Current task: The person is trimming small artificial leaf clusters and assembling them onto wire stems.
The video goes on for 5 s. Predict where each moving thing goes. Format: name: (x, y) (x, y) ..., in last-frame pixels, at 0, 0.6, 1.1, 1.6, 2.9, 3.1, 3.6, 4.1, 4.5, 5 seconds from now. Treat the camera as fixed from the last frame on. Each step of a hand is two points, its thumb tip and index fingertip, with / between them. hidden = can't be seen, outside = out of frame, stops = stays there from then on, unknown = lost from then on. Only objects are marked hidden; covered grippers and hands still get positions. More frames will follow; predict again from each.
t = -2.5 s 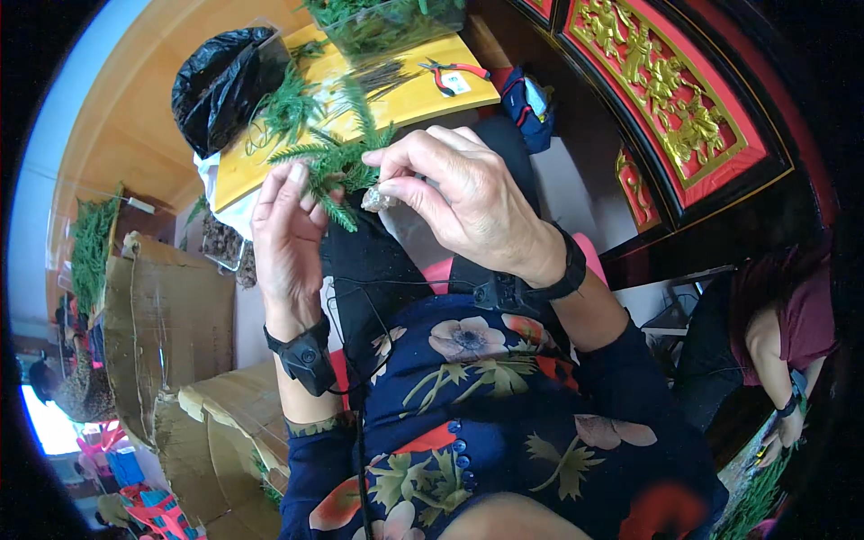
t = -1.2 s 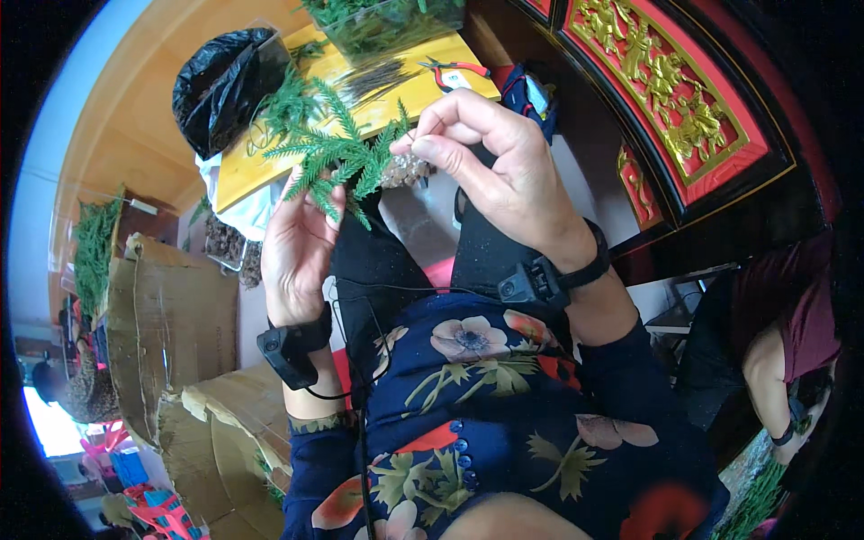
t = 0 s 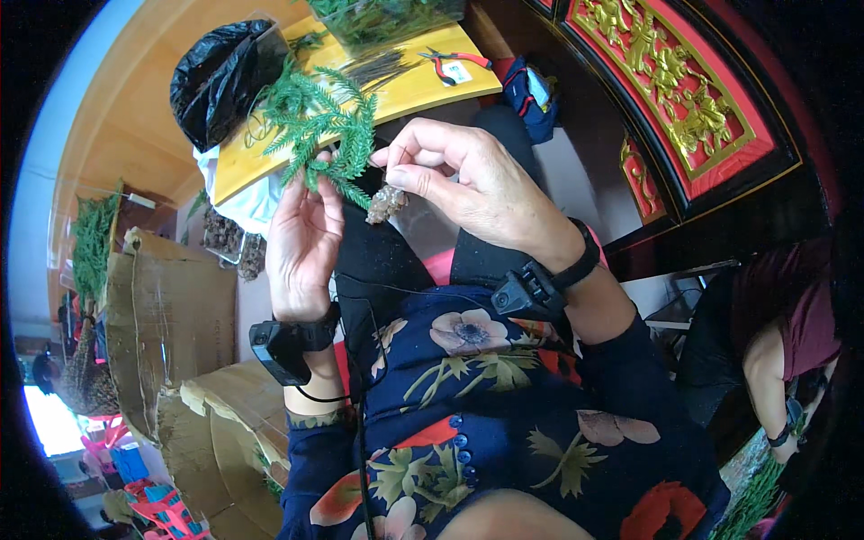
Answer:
artificial fir sprig with pine cone: (340, 146) (367, 154) (384, 157) (391, 161) (383, 161) (370, 167) (374, 166) (387, 168) (397, 193) (420, 223)
left hand: (288, 173)/(304, 155) (335, 163)/(324, 143) (367, 172)/(357, 161) (365, 166)/(368, 154) (373, 177)/(374, 160) (348, 177)/(350, 161) (361, 179)/(360, 163) (371, 178)/(365, 162) (386, 185)/(385, 174) (408, 198)/(417, 192)
right hand: (396, 174)/(402, 178) (405, 171)/(415, 164) (407, 180)/(419, 174) (412, 171)/(422, 166) (400, 179)/(410, 174) (387, 200)/(387, 174) (393, 193)/(386, 176) (387, 201)/(388, 124) (407, 162)/(402, 157) (417, 174)/(416, 170)

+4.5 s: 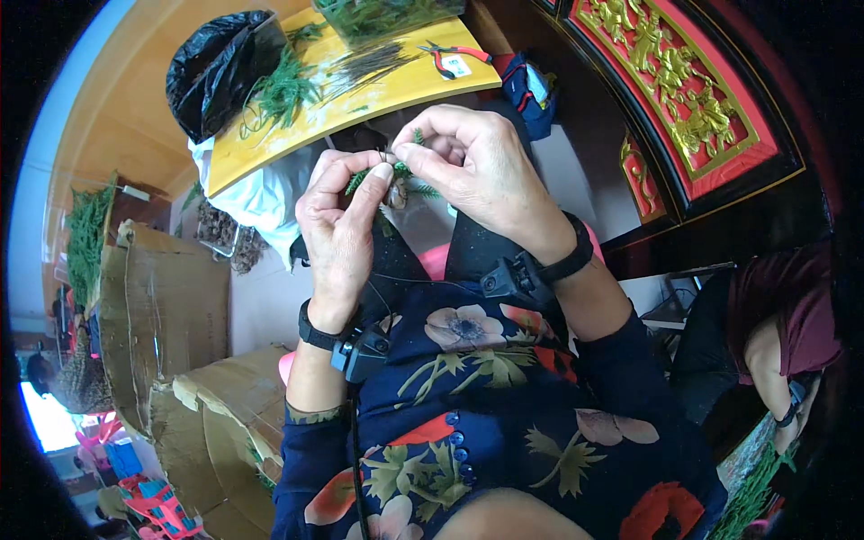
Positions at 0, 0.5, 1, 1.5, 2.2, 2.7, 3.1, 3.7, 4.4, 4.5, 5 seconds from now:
artificial fir sprig with pine cone: (397, 181) (420, 213) (421, 205) (422, 178) (367, 234) (366, 270) (363, 277) (366, 272) (371, 279) (371, 279) (370, 270)
red-handled pliers: (447, 54) (447, 54) (447, 54) (447, 53) (383, 150) (394, 221) (390, 227) (391, 219) (398, 228) (397, 229) (396, 222)
left hand: (385, 173)/(384, 161) (408, 187)/(417, 181) (422, 185)/(423, 183) (411, 174)/(406, 177) (342, 210)/(351, 207) (351, 244)/(359, 245) (354, 256)/(359, 258) (356, 252)/(357, 253) (362, 259)/(368, 261) (361, 260)/(367, 262) (363, 249)/(366, 252)
right hand: (408, 148)/(403, 144) (419, 161)/(417, 157) (428, 165)/(430, 166) (437, 79)/(463, 50) (389, 170)/(391, 149) (418, 232)/(392, 211) (419, 227)/(385, 215) (426, 220)/(391, 207) (425, 229)/(397, 217) (424, 228)/(395, 216) (420, 220)/(399, 209)

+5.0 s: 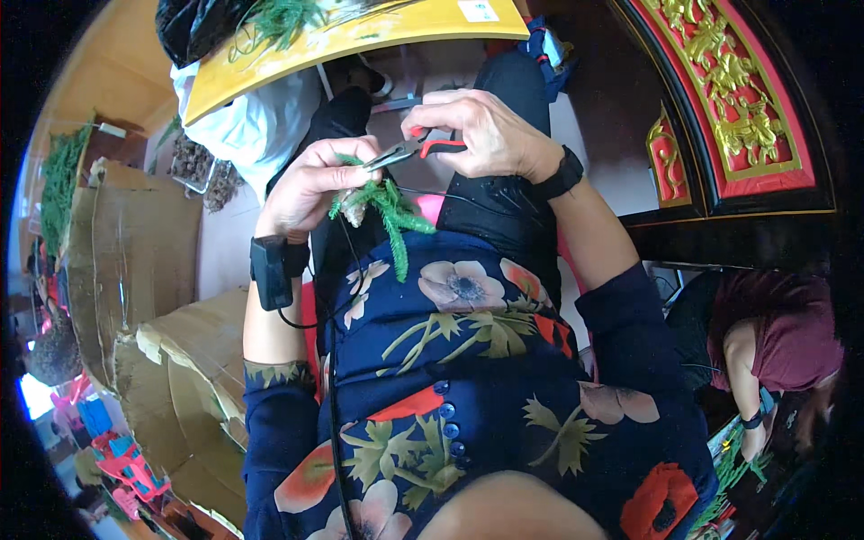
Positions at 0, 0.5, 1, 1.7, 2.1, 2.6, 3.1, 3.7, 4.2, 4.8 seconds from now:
artificial fir sprig with pine cone: (373, 202) (367, 128) (381, 165) (370, 124) (362, 121) (347, 123) (355, 128) (352, 120) (356, 124) (369, 139)
red-handled pliers: (413, 146) (410, 119) (422, 115) (408, 116) (405, 113) (390, 127) (394, 132) (400, 124) stops
left hand: (368, 175)/(369, 180) (358, 121)/(351, 118) (368, 129)/(375, 126) (357, 117)/(353, 114) (350, 122)/(347, 121) (334, 116)/(336, 114) (343, 124)/(341, 123) (343, 116)/(343, 116) (346, 119)/(343, 117) (355, 119)/(357, 111)
right hand: (439, 151)/(415, 134) (430, 137)/(419, 119) (445, 131)/(424, 105) (423, 138)/(417, 128) (426, 126)/(429, 121) (411, 150)/(418, 140) (415, 152)/(417, 140) (413, 143)/(421, 139) stops

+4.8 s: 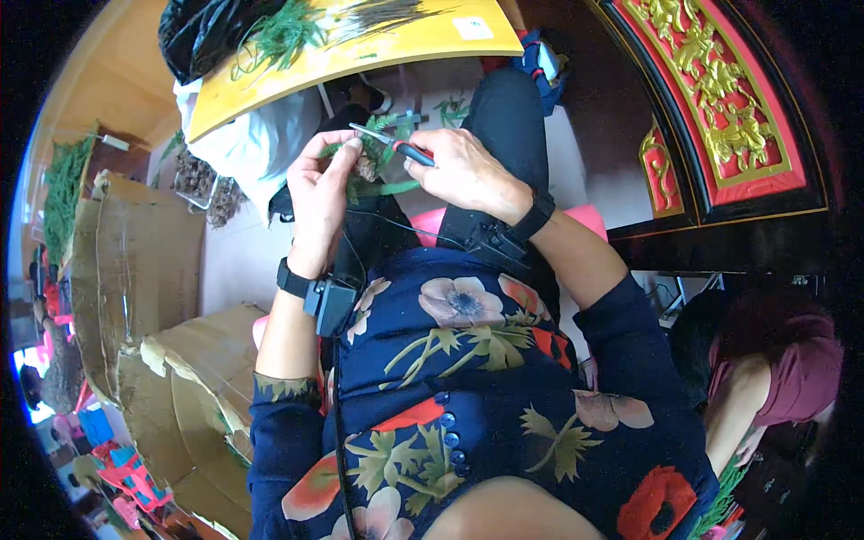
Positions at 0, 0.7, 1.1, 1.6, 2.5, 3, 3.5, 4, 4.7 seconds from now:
red-handled pliers: (398, 144) (401, 148) (400, 148) (397, 151) (367, 139) (408, 130) (410, 142) (406, 142) (404, 146)
right hand: (410, 166)/(417, 160) (415, 167)/(426, 160) (417, 166)/(425, 157) (412, 169)/(416, 158) (387, 120)/(393, 112) (435, 157)/(439, 136) (433, 167)/(439, 161) (432, 164)/(434, 158) (435, 178)/(433, 166)

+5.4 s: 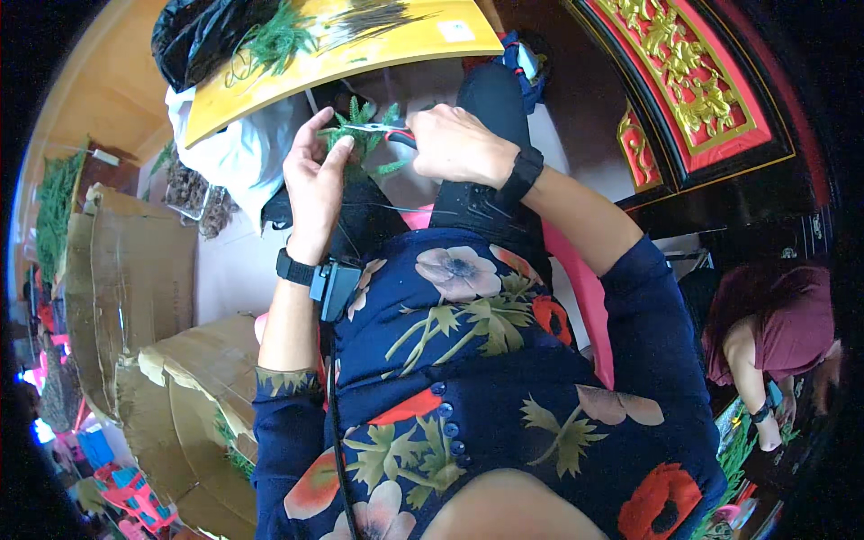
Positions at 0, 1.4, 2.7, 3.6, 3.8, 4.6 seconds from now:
artificial fir sprig with pine cone: (359, 136) (352, 130) (371, 99) hidden outside hidden
red-handled pliers: (390, 131) (386, 129) (398, 140) outside outside outside
left hand: (348, 141)/(334, 113) (348, 138)/(324, 112) (358, 118)/(353, 106) (257, 67)/(230, 48) (252, 73)/(228, 57) (265, 75)/(246, 64)
right hand: (425, 157)/(431, 152) (399, 152)/(410, 146) (415, 141)/(428, 138) unknown

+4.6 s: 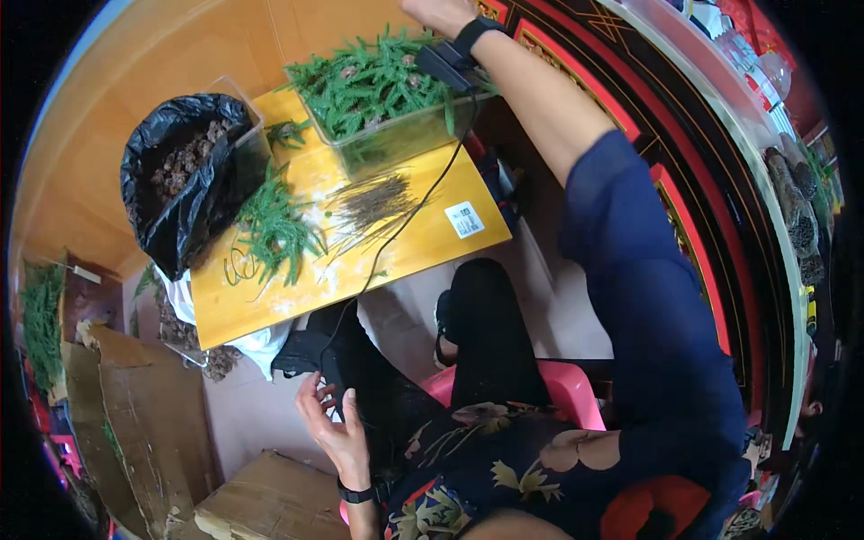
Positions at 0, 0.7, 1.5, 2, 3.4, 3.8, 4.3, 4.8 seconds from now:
red-handled pliers: (442, 125) (444, 200) (450, 196) stops
artificial fir sprig with pine cone: (286, 132) (286, 132) (286, 132) (286, 132) (286, 132) (269, 116) (385, 32) (411, 49)
left hand: (348, 392)/(318, 376) (392, 338)/(380, 309) (392, 256)/(379, 215) (184, 212)/(174, 188) (302, 131)/(296, 119) (270, 117)/(278, 112) (403, 44)/(400, 34) (422, 96)/(420, 84)
right hand: outside (448, 209)/(461, 188) (449, 241)/(454, 219) (459, 256)/(459, 228) (473, 251)/(473, 215) (480, 251)/(482, 214) (485, 255)/(486, 217) (480, 259)/(481, 220)

